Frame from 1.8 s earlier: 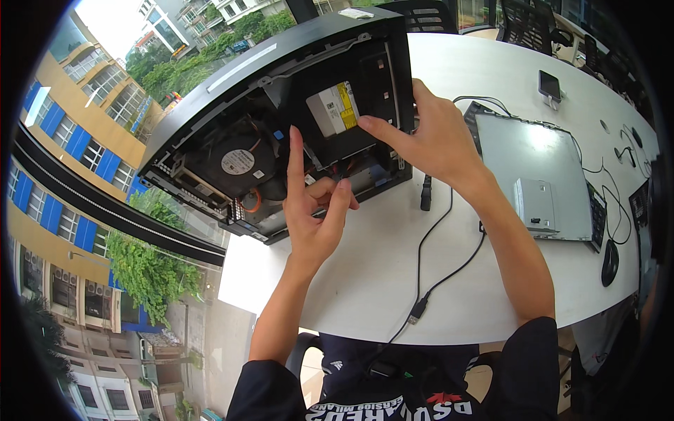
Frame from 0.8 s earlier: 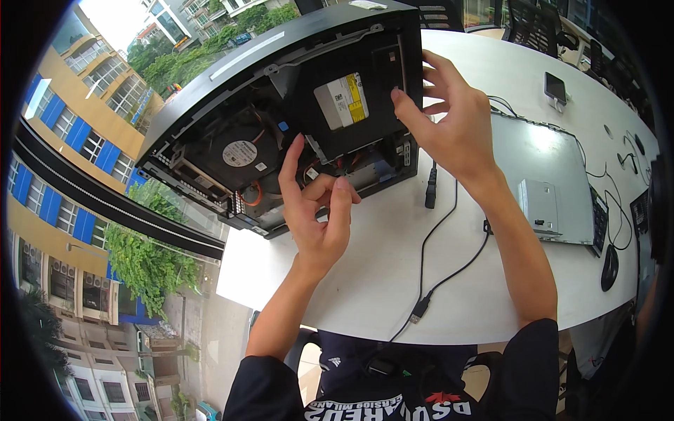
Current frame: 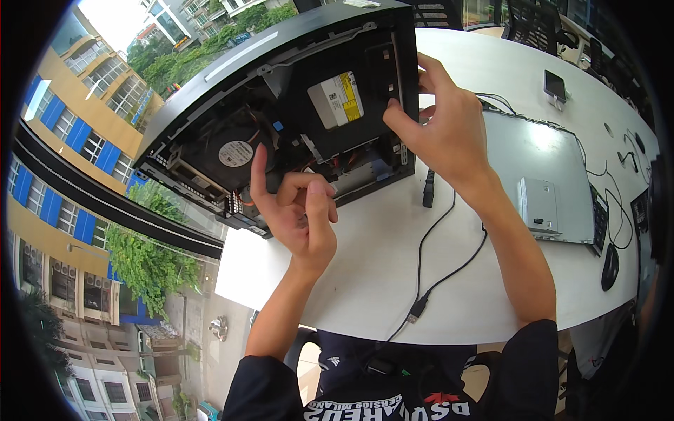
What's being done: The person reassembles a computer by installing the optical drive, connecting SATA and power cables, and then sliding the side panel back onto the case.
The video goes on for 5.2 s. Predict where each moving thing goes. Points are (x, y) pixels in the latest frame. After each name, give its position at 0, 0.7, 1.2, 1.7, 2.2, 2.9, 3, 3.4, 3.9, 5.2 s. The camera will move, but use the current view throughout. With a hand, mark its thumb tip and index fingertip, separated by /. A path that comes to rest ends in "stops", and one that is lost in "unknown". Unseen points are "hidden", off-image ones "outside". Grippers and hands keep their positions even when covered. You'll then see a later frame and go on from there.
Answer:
left hand: (313, 184)/(258, 150) (338, 182)/(276, 137) (342, 186)/(274, 137) (344, 193)/(277, 139) (343, 193)/(280, 135) (342, 186)/(281, 142) (341, 185)/(283, 143) (340, 186)/(297, 146) stops
right hand: (388, 107)/(410, 63) (387, 108)/(409, 64) (385, 108)/(409, 66) (387, 107)/(413, 65) (387, 106)/(416, 53) (389, 104)/(409, 67) (389, 104)/(409, 67) (390, 104)/(408, 66) (390, 103)/(408, 65) (368, 113)/(403, 86)

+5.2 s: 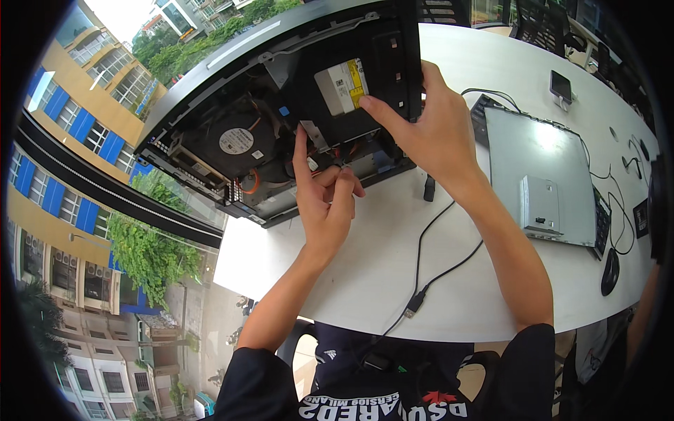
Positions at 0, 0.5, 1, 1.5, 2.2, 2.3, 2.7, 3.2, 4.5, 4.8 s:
left hand: (342, 174)/(299, 132) (337, 173)/(301, 136) (342, 178)/(313, 132) (339, 184)/(311, 132) (343, 186)/(310, 132) (343, 187)/(310, 132) (343, 187)/(314, 131) (345, 190)/(316, 130) (342, 185)/(313, 132) (341, 185)/(311, 133)
right hand: (369, 103)/(405, 78) (385, 89)/(417, 35) (369, 128)/(362, 104) (372, 137)/(353, 103) (366, 138)/(350, 95) (366, 138)/(349, 91) (369, 137)/(357, 82) (372, 126)/(365, 67) (416, 94)/(393, 54) (431, 98)/(406, 77)

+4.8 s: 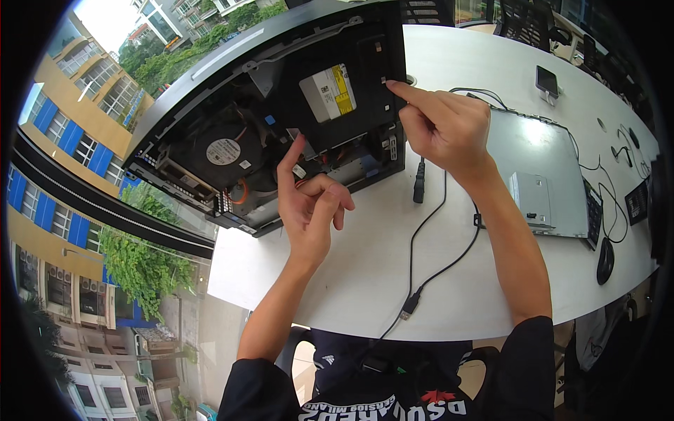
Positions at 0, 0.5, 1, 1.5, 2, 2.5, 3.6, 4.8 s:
right hand: (417, 100)/(391, 80) (408, 103)/(395, 89) (398, 108)/(407, 83) (394, 108)/(407, 97) (389, 90)/(404, 92) (391, 85)/(408, 93) (374, 133)/(383, 64) (372, 131)/(380, 62)

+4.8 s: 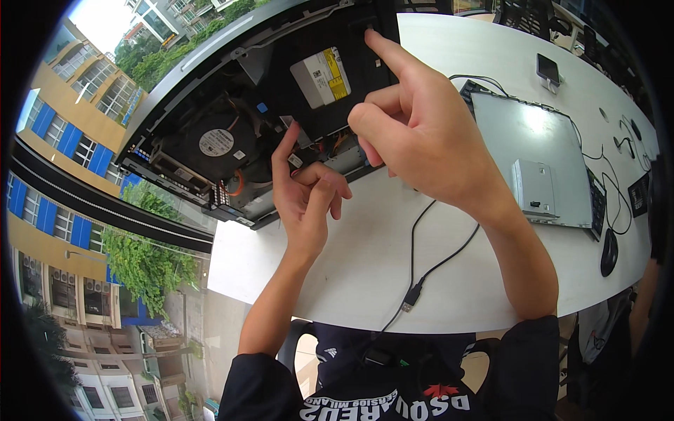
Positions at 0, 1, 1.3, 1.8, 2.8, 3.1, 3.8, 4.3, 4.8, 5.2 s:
left hand: (326, 177)/(292, 127) (327, 175)/(294, 127) (322, 175)/(292, 128) (326, 175)/(293, 127) (339, 178)/(300, 124) (322, 177)/(287, 124) (316, 165)/(289, 129) (315, 166)/(291, 129) (311, 164)/(289, 132) (370, 183)/(368, 184)
right hand: (368, 115)/(375, 45) (393, 100)/(391, 48) (392, 148)/(390, 90) (396, 149)/(390, 85) (379, 183)/(335, 101) (387, 141)/(348, 71) (478, 99)/(491, 91) (467, 109)/(485, 95) (479, 96)/(498, 74) (552, 144)/(559, 120)

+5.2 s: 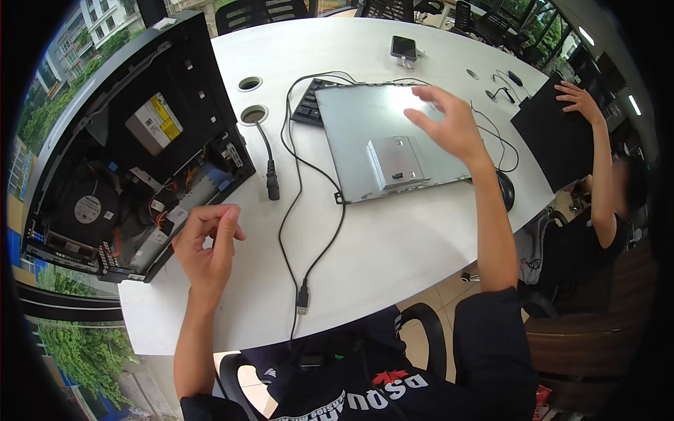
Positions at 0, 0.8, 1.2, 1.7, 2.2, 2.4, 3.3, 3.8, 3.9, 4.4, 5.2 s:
computer side panel, black outside and silver inside: (398, 139) (399, 119) (395, 75) (437, 45) (507, 12) (509, 32) (109, 256) (141, 209) (138, 209) (140, 223) (147, 220)
left hand: (229, 207)/(229, 208) (221, 196)/(237, 215) (224, 198)/(240, 218) (225, 198)/(241, 218) (230, 201)/(243, 217) (247, 192)/(258, 205) (136, 289)/(178, 259) (160, 236)/(195, 217) (160, 233)/(194, 217) (155, 242)/(188, 222) (81, 333)/(68, 317)
right hand: (411, 116)/(417, 92) (422, 169)/(408, 144) (431, 91)/(428, 64) (467, 9)/outside unknown

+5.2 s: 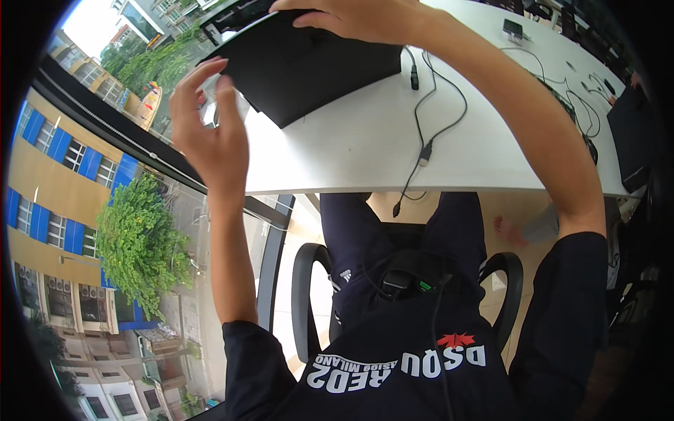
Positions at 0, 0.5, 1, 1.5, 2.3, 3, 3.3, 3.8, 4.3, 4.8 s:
computer side panel, black outside and silver inside: (311, 63) (311, 54) (311, 46) (314, 45) (321, 51) stops
left hand: (224, 79)/(222, 65) (273, 12)/outside (265, 4)/outside (266, 3)/(239, 4) (272, 3)/(243, 2) (273, 1)/(242, 3) outside/(241, 4) outside/(238, 5) (264, 2)/(235, 2) (282, 7)/outside
right hand: (298, 29)/(279, 10) (300, 18)/outside outside outside outside outside outside outside outside outside

